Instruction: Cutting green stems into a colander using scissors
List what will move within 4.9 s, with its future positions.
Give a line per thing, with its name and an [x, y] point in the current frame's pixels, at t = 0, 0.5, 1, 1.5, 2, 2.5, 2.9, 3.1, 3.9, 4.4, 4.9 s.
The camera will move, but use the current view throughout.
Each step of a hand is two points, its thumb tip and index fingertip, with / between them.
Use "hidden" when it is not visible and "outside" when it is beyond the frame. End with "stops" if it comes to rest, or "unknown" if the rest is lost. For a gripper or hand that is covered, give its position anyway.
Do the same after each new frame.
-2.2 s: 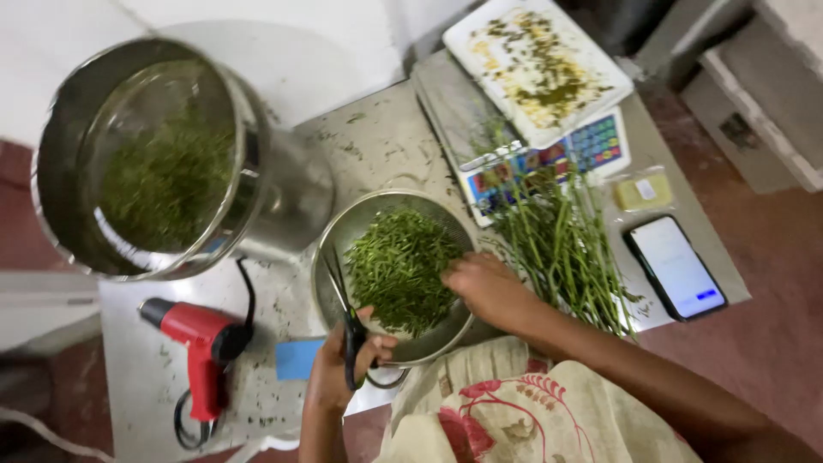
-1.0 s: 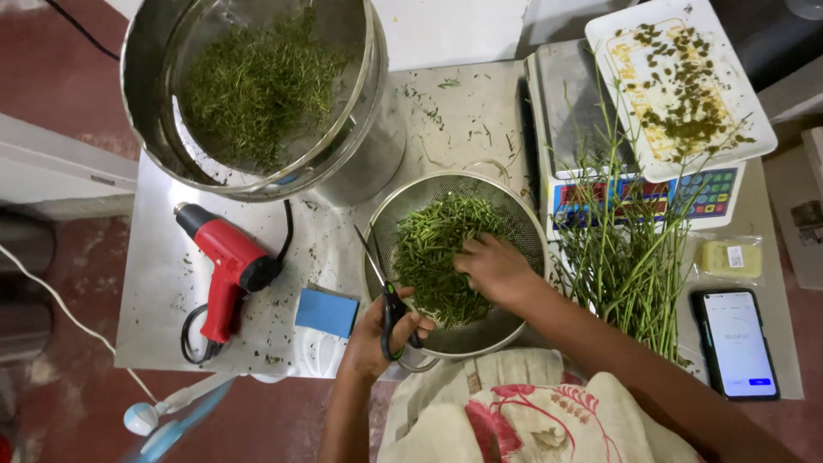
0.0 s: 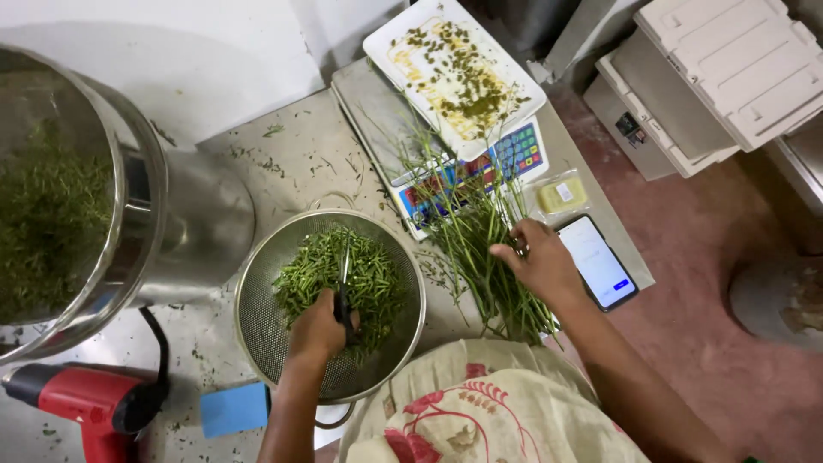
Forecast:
black-handled scissors: [343, 293] [349, 289] [348, 286] [349, 289] [345, 306] [343, 317] [347, 312] [349, 315] [347, 313] [344, 313] [343, 308]
small bunch of green stems: [509, 239] [508, 239] [532, 221] [517, 194] [420, 254] [392, 284] [394, 264] [393, 275] [387, 275] [373, 284] [362, 262]
left hand: [353, 314]/[339, 305] [361, 314]/[345, 304] [359, 310]/[344, 298] [364, 313]/[345, 298] [365, 337]/[362, 304] [362, 333]/[367, 325] [365, 335]/[371, 322] [362, 332]/[369, 319] [360, 331]/[368, 321] [354, 328]/[366, 313] [359, 331]/[364, 303]
right hand: [494, 249]/[513, 239] [522, 227]/[516, 239] [542, 213]/[532, 220] [519, 209]/[523, 200] [447, 260]/[433, 245] [410, 285]/[399, 270] [415, 268]/[400, 255] [408, 280]/[393, 269] [401, 282]/[390, 268] [384, 291]/[369, 281] [372, 271]/[368, 254]

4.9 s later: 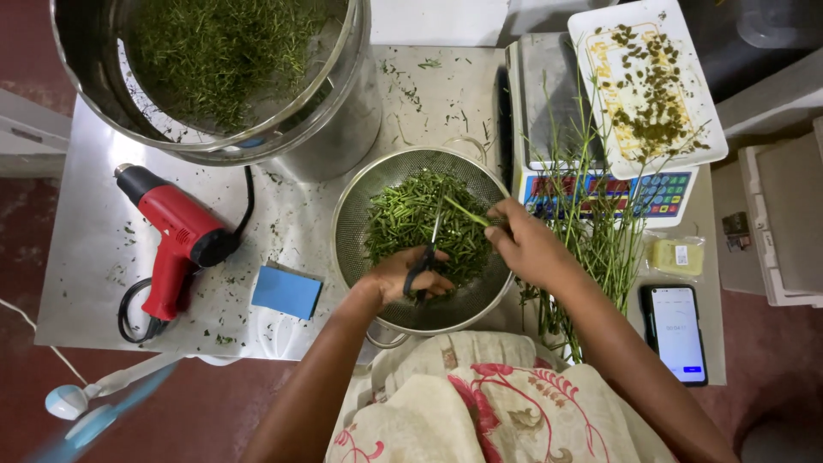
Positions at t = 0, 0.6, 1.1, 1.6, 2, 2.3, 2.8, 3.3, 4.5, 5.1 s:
small bunch of green stems: [481, 220] [469, 232] [466, 214] [452, 226] [451, 219] [448, 218] [445, 226] [450, 223] [442, 223] [451, 220]
left hand: [437, 281]/[447, 259] [441, 282]/[447, 277] [447, 279]/[457, 268] [443, 272]/[448, 268] [438, 273]/[443, 269] [444, 283]/[447, 259] [440, 274]/[448, 266] [433, 268]/[439, 263] [435, 266]/[446, 243] [437, 266]/[443, 250]
right hand: [488, 233]/[488, 216] [477, 237]/[469, 233] [474, 223]/[473, 216] [450, 229]/[447, 231] [454, 229]/[458, 227] [453, 222]/[446, 233] [442, 224]/[441, 236] [463, 223]/[461, 226] [452, 228]/[446, 221] [456, 228]/[452, 220]

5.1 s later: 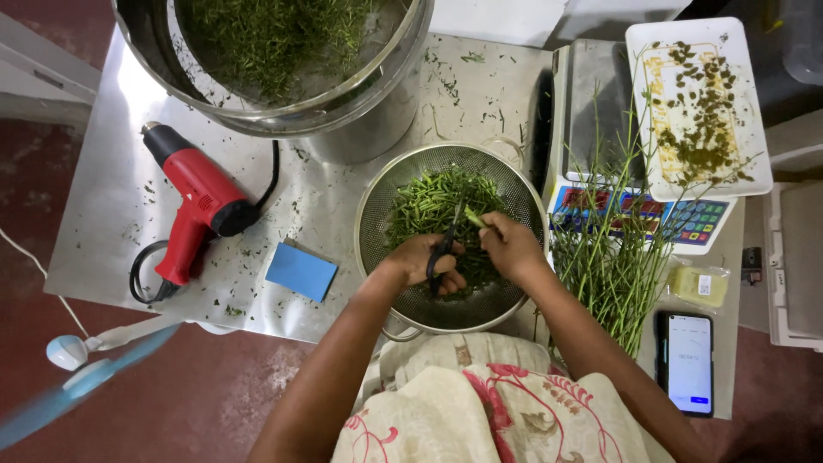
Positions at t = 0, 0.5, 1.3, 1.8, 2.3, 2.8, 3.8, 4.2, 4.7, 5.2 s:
black-handled scissors: [447, 240] [450, 246] [448, 256] stops
small bunch of green stems: [477, 221] [469, 220] [465, 225] [463, 224] [460, 225] [463, 225] [468, 222] [473, 220] [473, 213] [468, 223]
left hand: [458, 266]/[465, 250] [461, 278]/[465, 247] [457, 278]/[461, 268] [459, 274]/[459, 268] [456, 271]/[459, 263] [455, 272]/[454, 270] [458, 276]/[457, 273] [463, 274]/[460, 268] [463, 276]/[462, 251] [451, 278]/[454, 271]
right hand: [482, 230]/[478, 221] [473, 223]/[467, 228] [466, 231]/[466, 233] [468, 228]/[465, 229] [468, 228]/[460, 229] [470, 228]/[465, 225] [469, 228]/[469, 225] [473, 233]/[478, 213] [483, 219]/[480, 214] [469, 227]/[469, 228]

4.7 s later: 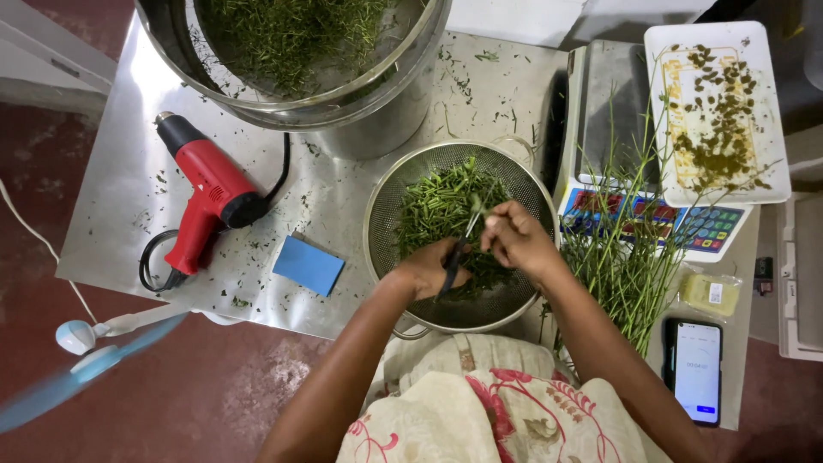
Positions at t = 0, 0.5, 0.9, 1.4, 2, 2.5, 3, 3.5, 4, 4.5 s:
black-handled scissors: [457, 253] [452, 252] [451, 253] [449, 249] [458, 245] [457, 256] [454, 257] [451, 259] [440, 239] [431, 250]
small bunch of green stems: [482, 212] [476, 222] [475, 226] [474, 225] [479, 224] [481, 223] [475, 227] [478, 226] [479, 224] [475, 234]
left hand: [470, 275]/[470, 250] [459, 277]/[461, 270] [471, 285]/[471, 278] [463, 266]/[459, 265] [474, 281]/[470, 257] [466, 280]/[464, 272] [466, 277]/[466, 274] [460, 280]/[460, 276] [453, 265]/[454, 252] [451, 289]/[446, 260]
right hand: [492, 218]/[490, 214] [477, 226]/[477, 227] [478, 228]/[474, 231] [478, 230]/[476, 233] [479, 230]/[482, 222] [482, 231]/[482, 227] [477, 237]/[473, 234] [483, 235]/[478, 233] [486, 230]/[481, 223] [476, 237]/[471, 228]

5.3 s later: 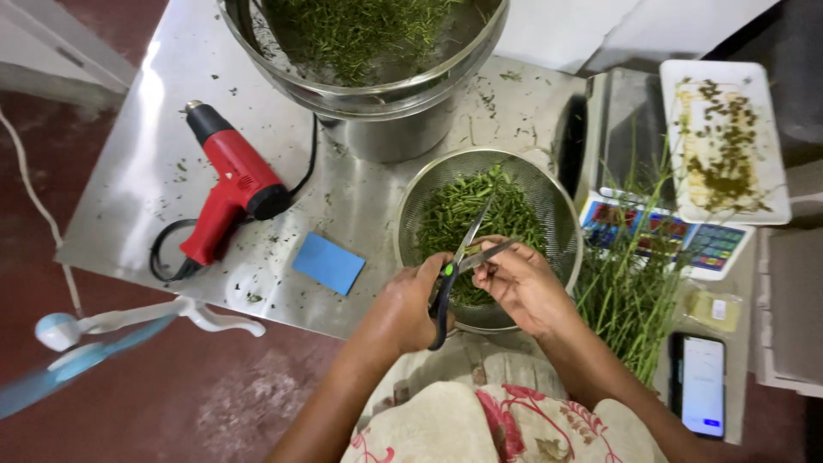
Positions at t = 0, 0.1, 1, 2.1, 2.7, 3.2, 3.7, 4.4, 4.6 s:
black-handled scissors: [450, 270] [454, 268] [331, 275] [362, 278] [458, 247] [484, 252] [475, 248] stops
small bunch of green stems: [473, 251] [478, 251] [461, 242] [496, 216] [522, 237] [521, 239] [524, 233] [504, 233] [506, 232]
left hand: [456, 316]/[449, 255] [459, 314]/[453, 251] [354, 311]/[374, 276] [372, 309]/[378, 267] [456, 287]/[464, 247] [486, 282]/[494, 267] [484, 277]/[487, 275] [473, 277]/[484, 266] [473, 277]/[481, 269]
right hand: [485, 246]/[476, 242] [486, 250]/[478, 243] [460, 245]/[454, 249] [494, 218]/[493, 218] [526, 245]/[527, 232] [524, 243]/[525, 237] [522, 233]/[522, 231] [504, 237]/[503, 234] [507, 239]/[506, 233]

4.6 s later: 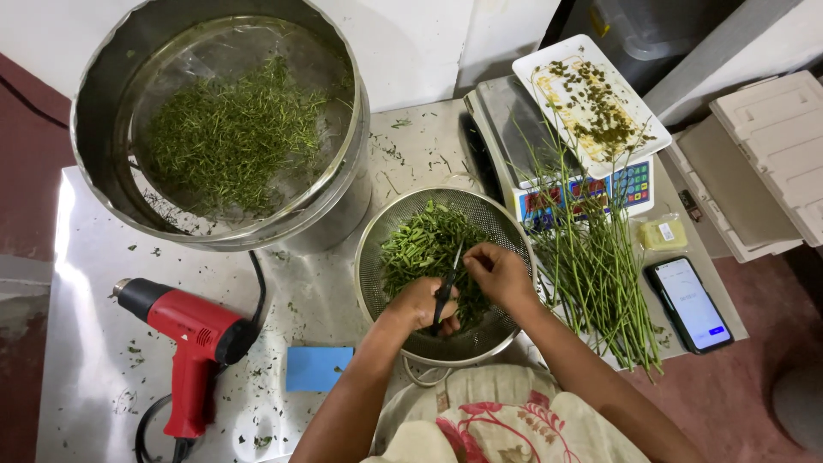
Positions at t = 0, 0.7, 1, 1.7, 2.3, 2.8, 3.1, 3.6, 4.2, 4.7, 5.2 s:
black-handled scissors: [446, 288] [443, 282] [444, 279] [447, 280] [449, 283] [449, 281] [445, 281] [435, 275] [438, 283] stops
small bunch of green stems: [464, 258] [466, 257] [467, 251] [476, 246] [467, 252] [472, 251] [469, 251] hidden hidden hidden hidden
small bunch of green stems: hidden hidden hidden hidden hidden hidden hidden hidden hidden [607, 207] [628, 214]
left hand: [457, 312]/[461, 299] [458, 302]/[460, 286] [459, 302]/[460, 286] [460, 308]/[463, 290] [461, 311]/[467, 292] [454, 311]/[464, 285] [451, 311]/[463, 285] [449, 299]/[449, 284] stops
right hand: [468, 264]/[465, 259] [468, 257]/[469, 250] [467, 254]/[468, 247] [475, 244]/[477, 241] [467, 257]/[475, 241] [470, 255]/[483, 237] [466, 254]/[480, 236] [474, 259]/[478, 249] [559, 270]/[587, 254] [606, 241]/[595, 222] [633, 231]/[629, 212]

